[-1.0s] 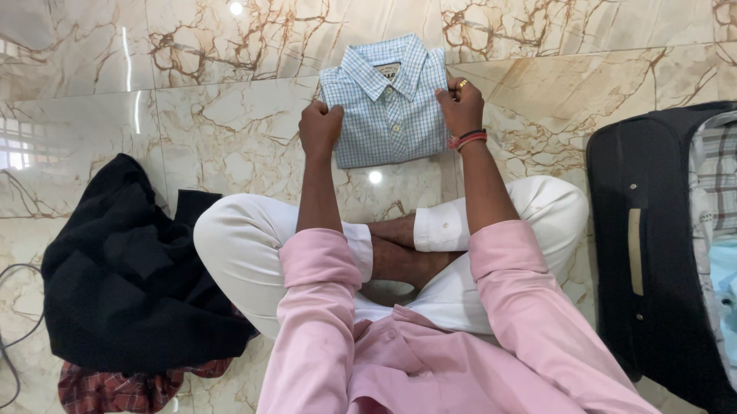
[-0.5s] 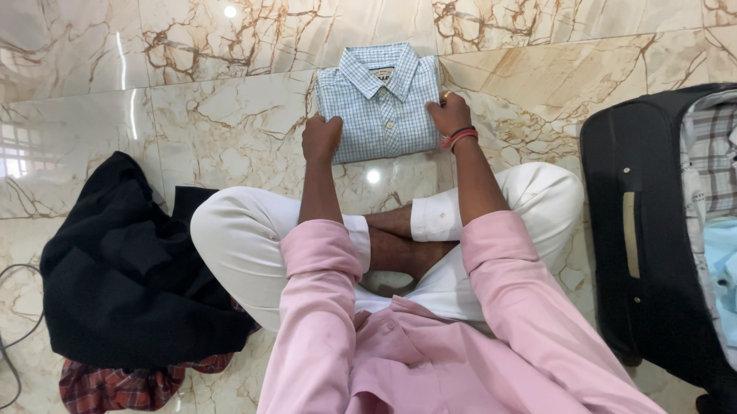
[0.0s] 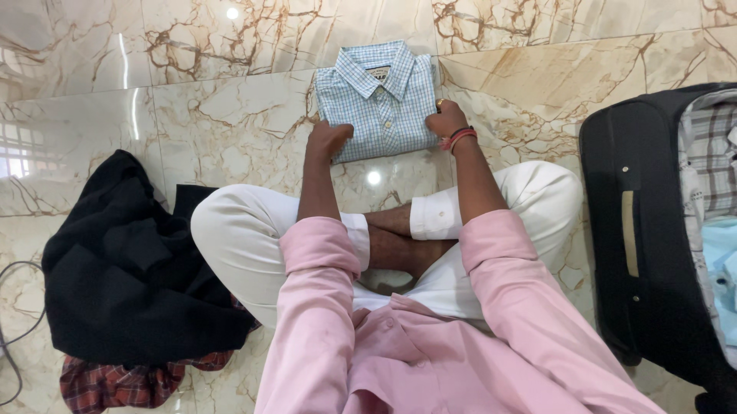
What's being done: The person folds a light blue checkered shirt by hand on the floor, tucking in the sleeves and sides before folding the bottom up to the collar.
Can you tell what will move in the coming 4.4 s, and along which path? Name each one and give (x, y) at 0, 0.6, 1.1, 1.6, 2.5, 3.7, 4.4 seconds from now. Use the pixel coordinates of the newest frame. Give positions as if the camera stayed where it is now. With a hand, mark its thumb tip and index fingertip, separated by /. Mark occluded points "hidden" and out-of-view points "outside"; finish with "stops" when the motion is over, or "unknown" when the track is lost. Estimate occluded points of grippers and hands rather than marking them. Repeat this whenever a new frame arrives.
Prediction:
light blue checkered shirt: (378, 106) (375, 97) (375, 104) (371, 128) stops
left hand: (344, 132)/(333, 132) (346, 117)/(325, 99) (390, 138)/(369, 105) (380, 148)/(366, 123) (378, 136)/(368, 120) (388, 156)/(383, 137) (384, 164)/(374, 138)
right hand: (432, 120)/(432, 114) (429, 106)/(440, 79) (383, 124)/(396, 92) (383, 142)/(391, 107) (398, 133)/(394, 118) (379, 159)/(381, 135) (376, 168)/(379, 132)

